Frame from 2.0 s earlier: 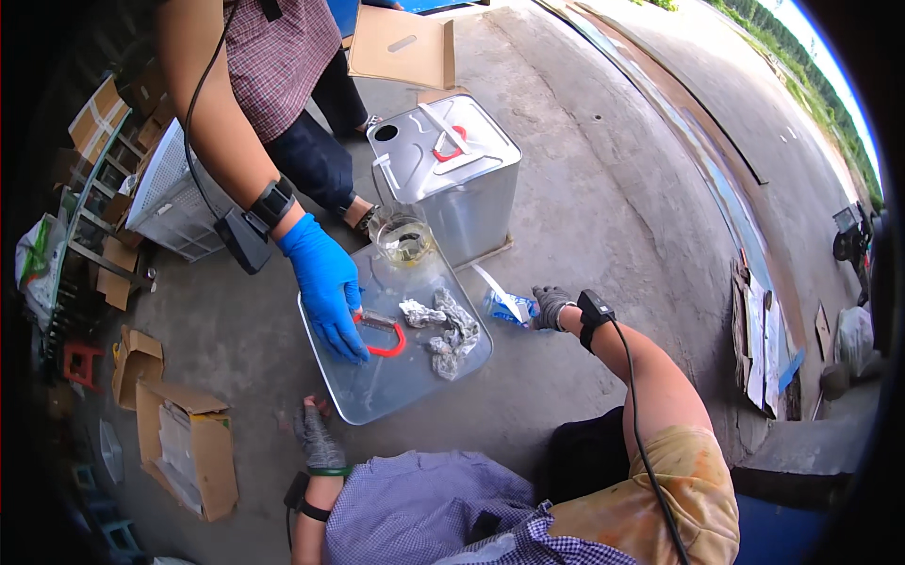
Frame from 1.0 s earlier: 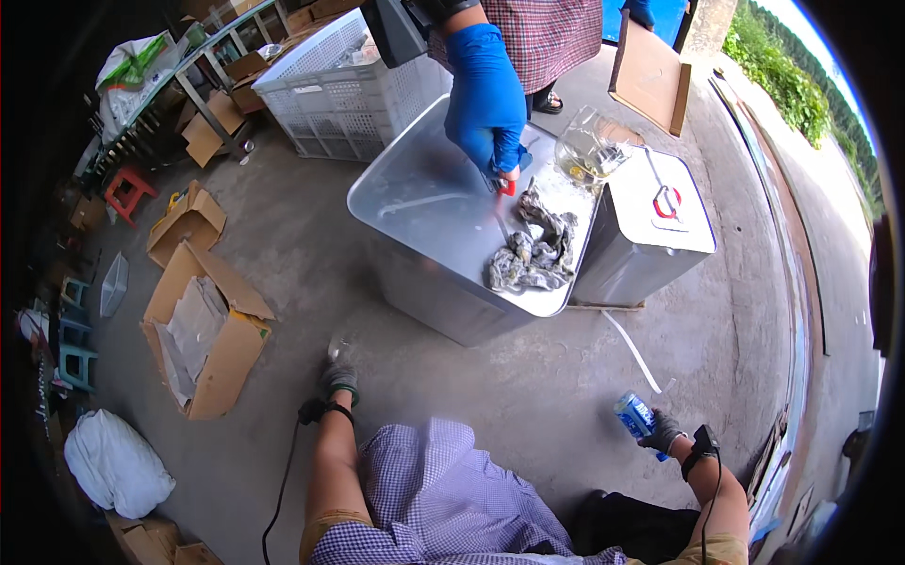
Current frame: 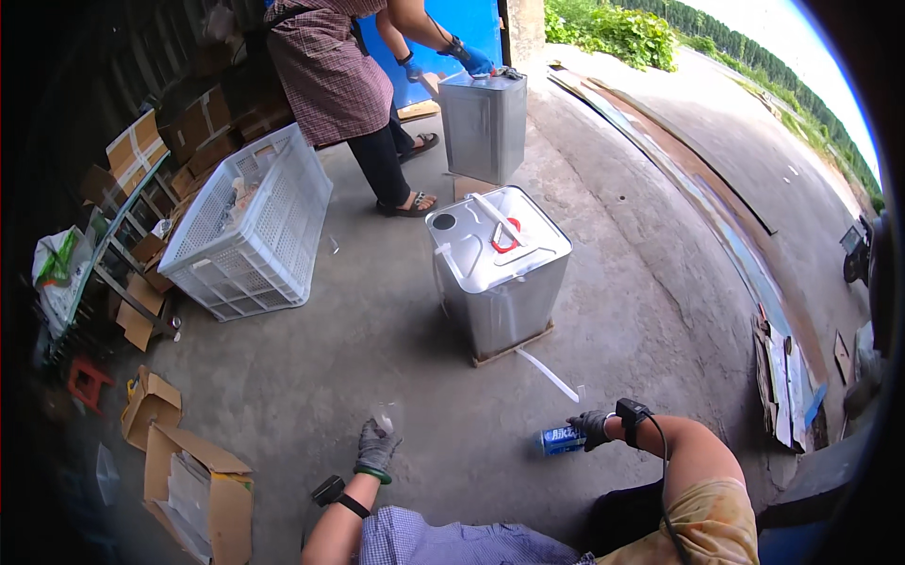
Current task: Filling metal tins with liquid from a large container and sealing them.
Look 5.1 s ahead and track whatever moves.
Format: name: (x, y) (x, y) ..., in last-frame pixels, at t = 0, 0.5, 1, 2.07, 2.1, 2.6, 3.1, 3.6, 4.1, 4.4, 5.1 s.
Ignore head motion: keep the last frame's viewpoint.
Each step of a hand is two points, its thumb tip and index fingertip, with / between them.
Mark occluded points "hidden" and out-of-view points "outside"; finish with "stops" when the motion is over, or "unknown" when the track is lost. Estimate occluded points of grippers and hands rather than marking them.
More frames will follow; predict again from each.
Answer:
plastic bottle with blue label: (566, 439) (558, 439) stops
clear cut bottle-top funnel with pink neck: (389, 418) (458, 412) (456, 421) (454, 436) (454, 435) (454, 432) (458, 434) (464, 443) stops
left hand: (399, 429)/(390, 418) (458, 417)/(447, 401) (461, 433)/(445, 416) (465, 442)/(457, 432) (465, 442)/(457, 431) (464, 446)/(455, 431) (467, 449)/(455, 436) stops
right hand: (587, 449)/(570, 421) (575, 438)/(558, 415) (554, 430)/(545, 411) (550, 434)/(546, 427) (550, 434)/(546, 428) (550, 436)/(545, 427) (550, 432)/(546, 425) (557, 431)/(551, 424) stops

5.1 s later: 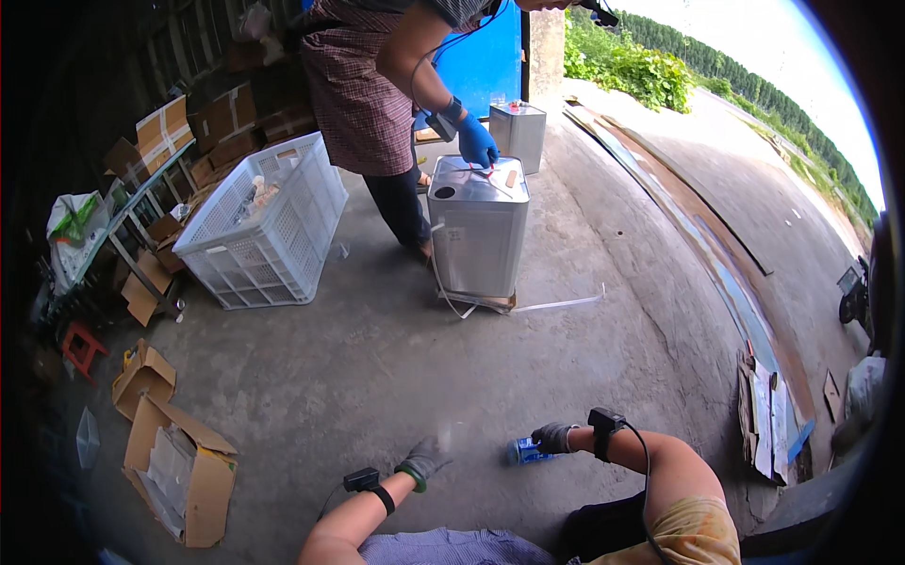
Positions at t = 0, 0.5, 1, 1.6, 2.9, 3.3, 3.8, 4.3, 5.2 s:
plastic bottle with blue label: (536, 449) (534, 451) (529, 445) (529, 452) (833, 361) (733, 160) (574, 62) (557, 98) (537, 202)
clear cut bottle-top funnel with pink neck: (452, 435) (450, 437) (439, 433) (431, 450) (653, 198) (578, 108) (496, 96) (492, 102) (516, 222)
blue bottle cap: hidden hidden hidden (538, 464) hidden (811, 61) (612, 1) (581, 55) hidden
left hand: (452, 456)/(441, 444) (450, 457)/(442, 444) (445, 452)/(437, 439) (440, 465)/(437, 457) (715, 218)/(705, 249) (619, 122)/(627, 132) (531, 102)/(525, 108) (507, 99)/(507, 110) (531, 223)/(529, 226)
right hand: (538, 449)/(533, 443) (539, 451)/(534, 445) (544, 450)/(535, 422) (522, 442)/(521, 447) (824, 231)/(820, 337) (711, 98)/(713, 150) (591, 33)/(583, 64) (566, 79)/(562, 98) (549, 194)/(544, 194)

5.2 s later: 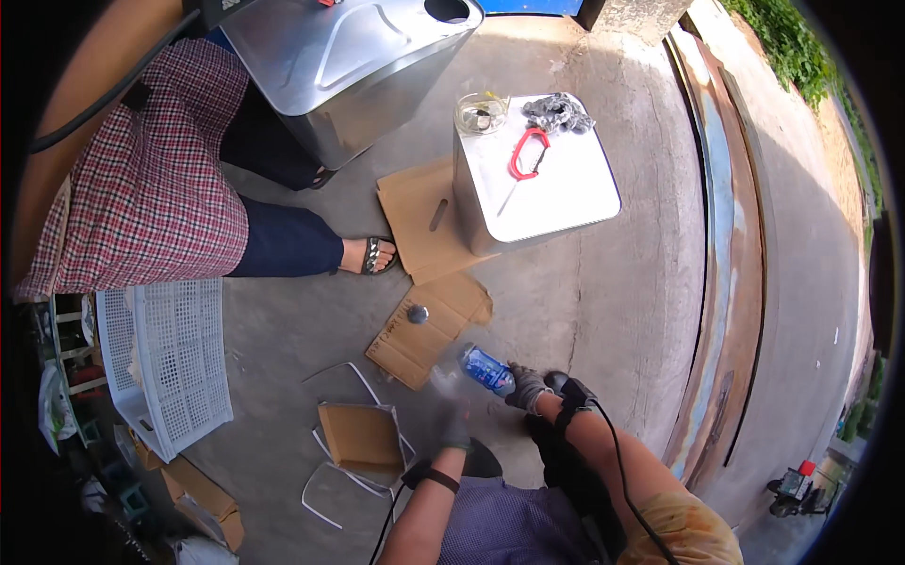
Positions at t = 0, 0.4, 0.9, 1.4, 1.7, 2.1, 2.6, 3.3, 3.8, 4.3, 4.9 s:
clear cut bottle-top funnel with pink neck: (448, 383) (453, 341) (466, 303) (481, 297) (467, 305) (457, 313) (449, 306) stops
crumpled gray rag: (557, 114) (557, 114) (557, 114) (557, 114) (557, 114) (557, 114) (557, 112) (557, 110) (553, 110) (534, 114) (524, 116)
left hand: (466, 401)/(462, 403) (445, 343)/(444, 342) (478, 311)/(456, 294) (497, 308)/(484, 294) (470, 313)/(456, 302) (460, 311)/(445, 305) (451, 309)/(437, 300) stops
right hand: (507, 396)/(510, 363) (509, 364)/(486, 346) (510, 350)/(495, 332) (517, 319)/(520, 310) (622, 221)/(624, 213) (605, 135)/(596, 116) (584, 124)/(580, 101) (573, 127)/(582, 102) (571, 121)/(580, 106) (546, 123)/(545, 115) (535, 128)/(531, 118)

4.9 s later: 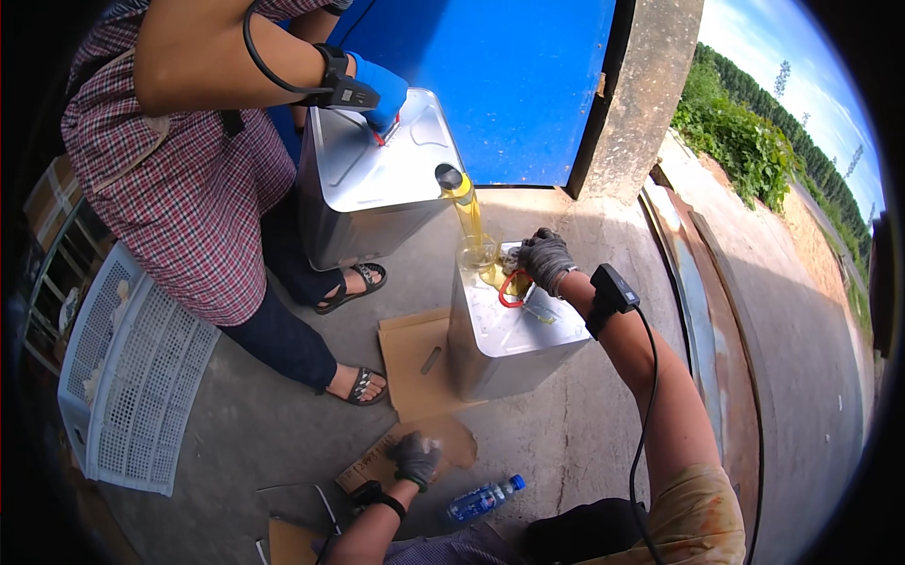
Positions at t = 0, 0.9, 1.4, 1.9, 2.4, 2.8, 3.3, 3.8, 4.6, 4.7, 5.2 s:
plastic bottle with blue label: (482, 500) (482, 500) (486, 504) (495, 479) (497, 468) (518, 479) (520, 489) (418, 556) (373, 488) (373, 486) (376, 481)
clear cut bottle-top funnel with pink neck: (433, 445) (435, 448) (429, 454) (429, 454) (429, 454) (429, 454) (429, 454) (429, 454) (435, 453) (437, 450) (373, 448)
blue bottle cap: (516, 483) (516, 483) (518, 487) (527, 457) (531, 456) (536, 454) (542, 452) (485, 471) (448, 460) stops
left hand: (433, 443)/(421, 437) (450, 467)/(437, 449) (484, 519)/(473, 487) (481, 495)/(472, 470) (495, 477)/(483, 453) (515, 501)/(504, 466) (522, 514)/(535, 479) (423, 564)/(454, 542) (393, 499)/(365, 477) (392, 495)/(362, 472) (395, 482)/(373, 464)
right hand: (524, 266)/(521, 259) (523, 275)/(523, 262) (533, 268)/(538, 249) (528, 419)/(533, 412) (527, 427)/(537, 431) (537, 431)/(545, 436) (539, 441)/(539, 440) (484, 476)/(478, 461) (433, 450)/(453, 424) (434, 446)/(455, 423) (393, 455)/(387, 420)

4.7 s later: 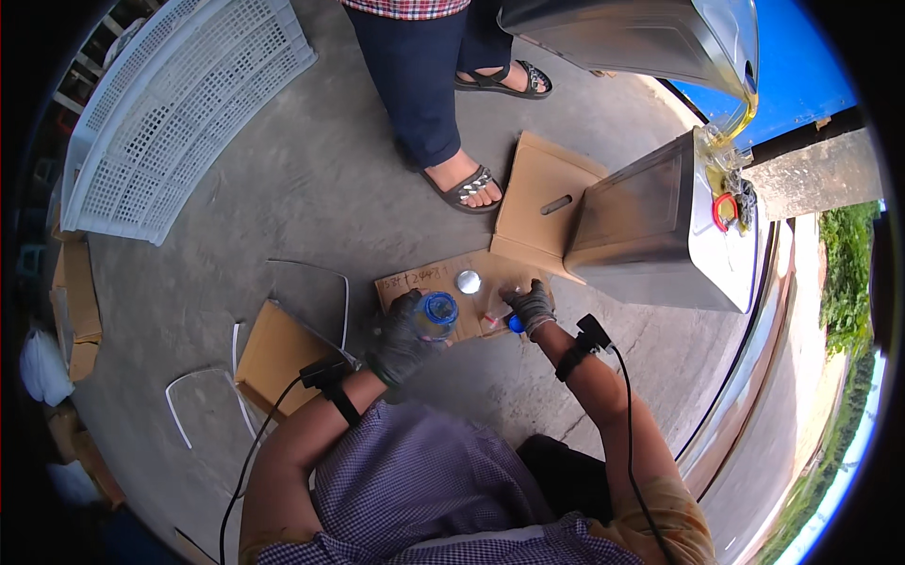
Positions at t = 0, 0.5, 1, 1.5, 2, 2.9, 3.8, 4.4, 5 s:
plastic bottle with blue label: (434, 321) (434, 313) (441, 312) (444, 312) (438, 328) (438, 331) (426, 328) (418, 327) (473, 299)
clear cut bottle-top funnel with pink neck: (499, 302) (489, 282) (475, 292) (470, 300) (446, 331) (435, 333) (426, 340) (421, 310) (453, 263)
left hand: (444, 339)/(427, 295) (453, 322)/(441, 289) (455, 318)/(445, 294) (457, 322)/(446, 297) (476, 341)/(455, 302) (464, 341)/(459, 309) (437, 327)/(434, 311) (438, 341)/(429, 298) (481, 309)/(477, 285)
right hand: (499, 296)/(530, 283) (509, 303)/(516, 252) (490, 321)/(507, 263) (481, 324)/(491, 274) (458, 356)/(464, 305) (430, 363)/(424, 310) (422, 372)/(417, 296) (500, 418)/(481, 396) (482, 438)/(473, 415)

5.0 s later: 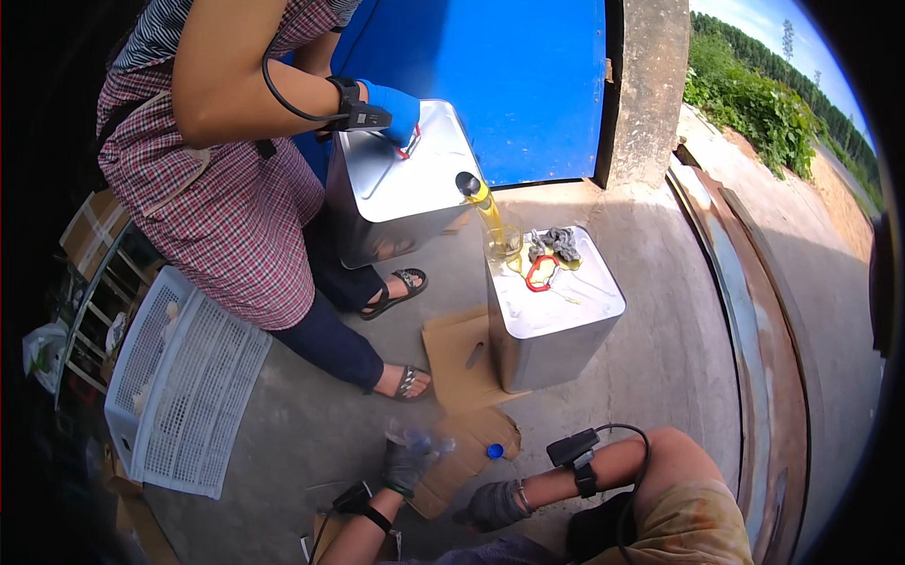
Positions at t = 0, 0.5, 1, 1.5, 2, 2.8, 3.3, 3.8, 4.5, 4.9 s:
clear cut bottle-top funnel with pink neck: (404, 436) (376, 438) (383, 441) (394, 450) (400, 449) (405, 448) (409, 445) (410, 442) stops
left hand: (439, 454)/(428, 442) (418, 457)/(403, 442) (424, 460)/(405, 440) (427, 466)/(408, 444) (433, 469)/(415, 444) (431, 464)/(419, 449) (435, 464)/(421, 448) (436, 466)/(423, 443) stops
right hand: (473, 530)/(464, 520) (500, 528)/(480, 520) (507, 527)/(490, 522) (521, 529)/(506, 524) (523, 526)/(507, 522) (522, 525)/(508, 520) (524, 526)/(507, 521) (525, 527)/(510, 521) (524, 526)/(513, 522) (525, 528)/(517, 521)

